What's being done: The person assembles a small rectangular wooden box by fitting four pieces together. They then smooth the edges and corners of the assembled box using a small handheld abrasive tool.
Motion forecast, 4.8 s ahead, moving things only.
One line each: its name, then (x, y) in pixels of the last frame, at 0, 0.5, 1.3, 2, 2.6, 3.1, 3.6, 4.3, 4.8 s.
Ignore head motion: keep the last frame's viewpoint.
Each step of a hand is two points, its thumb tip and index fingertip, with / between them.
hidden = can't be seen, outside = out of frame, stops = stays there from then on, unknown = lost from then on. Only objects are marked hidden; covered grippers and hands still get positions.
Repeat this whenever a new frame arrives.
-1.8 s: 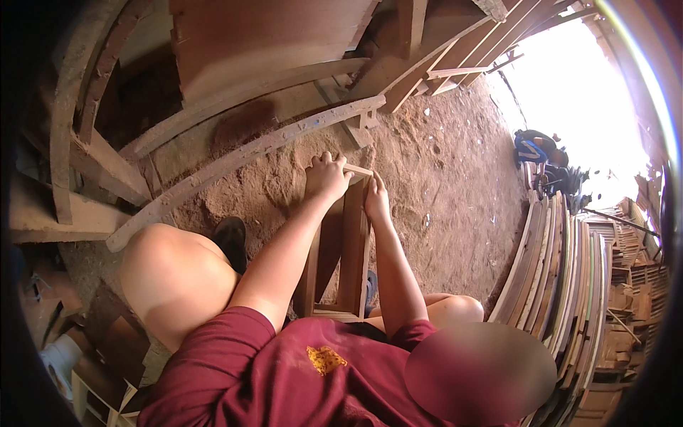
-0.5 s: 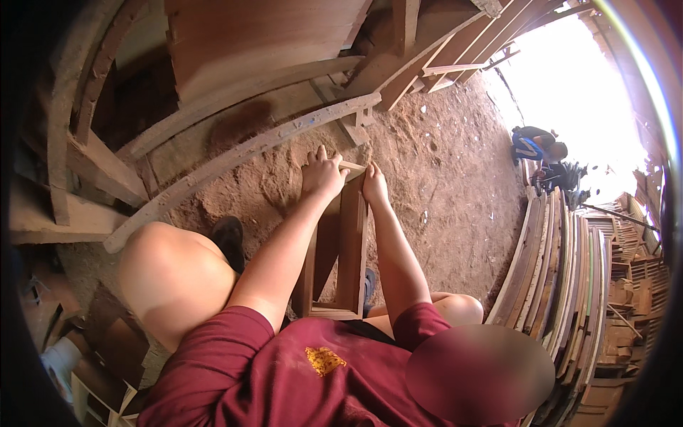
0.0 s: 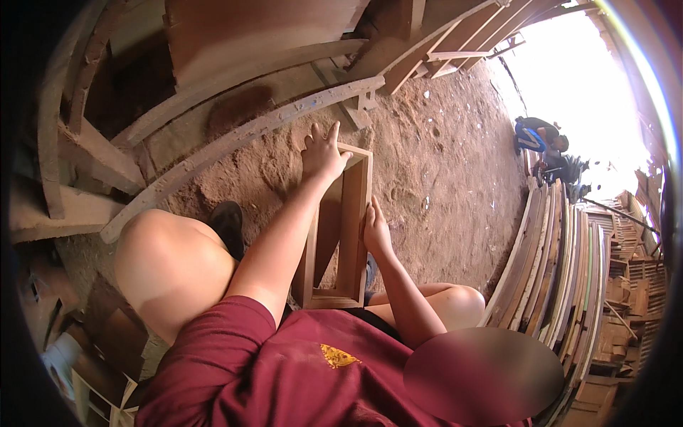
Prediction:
rectangular wooden box frame: (337, 228) (335, 227) (334, 224) (329, 221) stops
folded brown sandpaper: (369, 212) (371, 156) (369, 195) (366, 197) (361, 261) (366, 205) (372, 151) (360, 278) (364, 220)
left hand: (346, 151)/(336, 123) (349, 156)/(338, 131) (333, 158)/(319, 127) (318, 149)/(313, 130) (326, 142)/(324, 125) stops
right hand: (371, 207)/(375, 196) (372, 148)/(389, 146) (367, 189)/(381, 177) (364, 190)/(378, 181) (360, 263)/(373, 244) (367, 198)/(380, 187) (370, 145)/(385, 140) (360, 282)/(371, 262) (366, 218)/(377, 206)

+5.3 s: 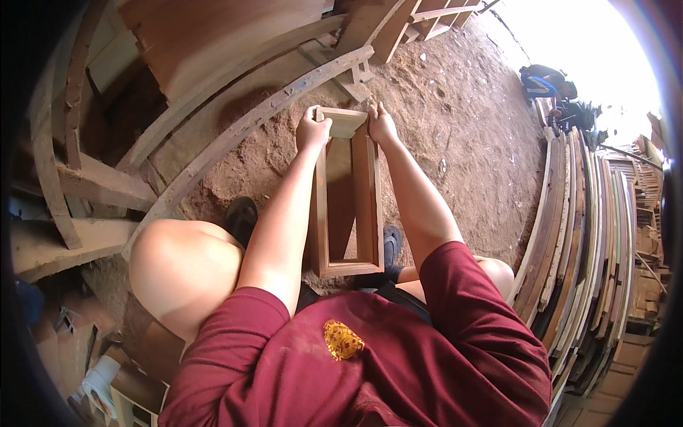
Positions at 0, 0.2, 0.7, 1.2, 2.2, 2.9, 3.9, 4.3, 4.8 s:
rectangular wooden box frame: (347, 192) (346, 191) (349, 193) (348, 191) (353, 196) (336, 190) (346, 160) stops
folded brown sandpaper: (372, 112) (372, 121) (378, 121) (374, 113) (382, 118) (373, 240) (382, 195) (385, 214) (385, 211)
left hand: (327, 119)/(318, 107) (326, 119)/(316, 107) (335, 109)/(322, 109) (296, 103)/(321, 106) (339, 124)/(326, 111) (322, 173)/(281, 158) (323, 141)/(308, 126) stops
right hand: (370, 107)/(381, 102) (368, 115)/(381, 109) (375, 114)/(387, 110) (372, 106)/(383, 102) (380, 109)/(388, 109) (375, 242)/(382, 229) (381, 194)/(386, 178) (386, 213)/(390, 195) (385, 211)/(390, 191)

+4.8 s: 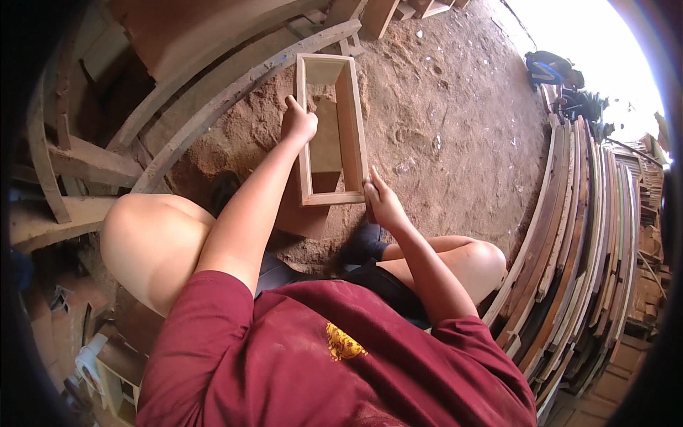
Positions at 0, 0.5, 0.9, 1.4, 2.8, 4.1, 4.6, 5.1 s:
rectangular wooden box frame: (331, 130) (322, 130) (316, 127) (322, 127) (325, 130) (328, 133) (331, 132) (445, 185)
folded brown sandpaper: (367, 185) (360, 175) (349, 168) (356, 179) (362, 170) (366, 190) (389, 191) hidden
left hand: (307, 115)/(290, 101) (299, 112)/(279, 95) (293, 113)/(273, 95) (301, 114)/(279, 95) (303, 112)/(280, 95) (305, 114)/(283, 98) (321, 107)/(300, 88) (421, 157)/(445, 154)
right hand: (367, 184)/(374, 164) (358, 175)/(366, 155) (348, 168)/(358, 151) (351, 186)/(356, 163) (360, 175)/(369, 153) (365, 187)/(370, 165) (388, 193)/(384, 173) (547, 376)/(596, 336)

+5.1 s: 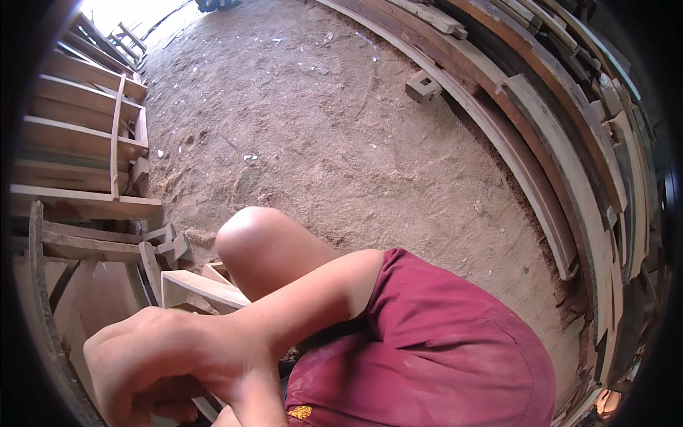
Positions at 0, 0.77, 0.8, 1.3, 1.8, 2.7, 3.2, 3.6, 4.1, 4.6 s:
rectangular wooden box frame: (203, 292) (178, 271) (176, 271) (204, 318) (204, 309) (225, 315) (220, 301) (224, 285) stops
folded brown sandpaper: hidden hidden hidden (307, 78) hidden hidden hidden (253, 278) (266, 275) (250, 278)
left hand: (165, 364)/(157, 356) (193, 273)/(192, 276) (192, 277)/(190, 280) (190, 316)/(182, 323) (193, 304)/(184, 320) (193, 317)/(188, 332) (205, 309)/(201, 320) (211, 301)/(205, 305) stops
right hand: outside (488, 234)/(359, 3) (488, 207)/(367, 14) (341, 70)/(247, 85) (168, 250)/(165, 227) (183, 293)/(180, 287) (212, 291)/(217, 281) (255, 286)/(257, 277) (263, 282)/(265, 275) (253, 285)/(254, 277)

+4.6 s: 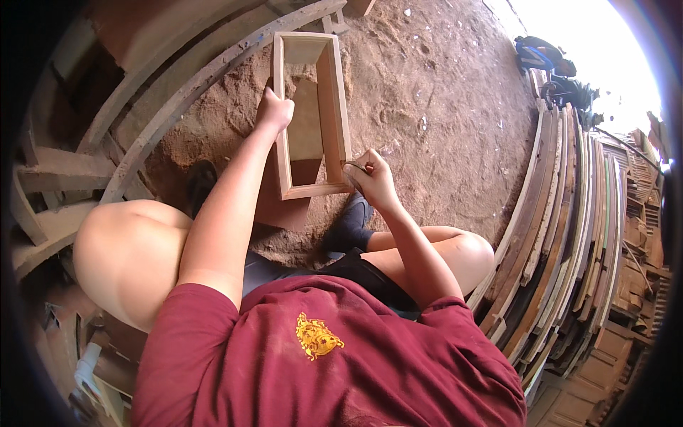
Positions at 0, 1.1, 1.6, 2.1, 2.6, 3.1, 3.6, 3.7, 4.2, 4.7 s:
folded brown sandpaper: (356, 167) (359, 169) (363, 184) (363, 177) (359, 165) (360, 178) (367, 181) (371, 171) (363, 184) (357, 166)
left hand: (285, 103)/(274, 91) (284, 102)/(275, 88) (284, 103)/(272, 90) (286, 102)/(274, 86) (287, 103)/(274, 89) (288, 102)/(275, 90) (286, 101)/(271, 85) (289, 102)/(274, 84) (286, 102)/(270, 86) (290, 94)/(269, 74)
right hand: (348, 171)/(359, 171) (349, 170)/(358, 172) (351, 183)/(360, 183) (351, 175)/(361, 176) (350, 168)/(361, 171) (349, 182)/(362, 182) (357, 178)/(365, 179) (356, 177)/(366, 179) (351, 185)/(366, 188) (345, 169)/(357, 168)

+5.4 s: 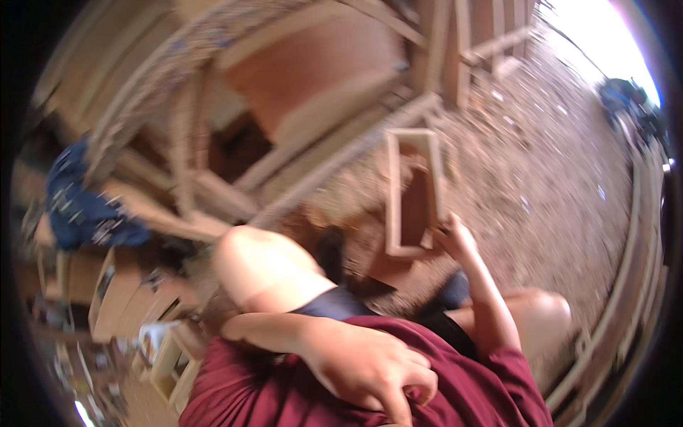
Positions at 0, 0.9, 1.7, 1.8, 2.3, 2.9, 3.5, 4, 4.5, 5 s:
rectangular wooden box frame: (414, 193) (421, 196) (415, 200) (414, 201) (404, 204) (375, 221) (381, 225) (362, 207) stops
folded brown sandpaper: (442, 227) (450, 231) (444, 231) (443, 229) (448, 232) (439, 205) (453, 234) (430, 217) (443, 220) (446, 207)
left hand: outside (428, 350)/(454, 344) (390, 251)/(420, 216) (368, 231)/(399, 210) (397, 236)/(396, 234) (381, 246)/(389, 238) (406, 258)/(413, 254) (389, 243)/(390, 235) (423, 193)/(402, 186) (424, 192)/(401, 190)
right hand: (430, 230)/(445, 219) (439, 232)/(452, 225) (436, 238)/(445, 233) (435, 237)/(443, 232) (444, 237)/(450, 234) (434, 209)/(443, 207) (444, 237)/(449, 226) (425, 221)/(431, 210) (440, 218)/(443, 230) (444, 200)/(448, 208)

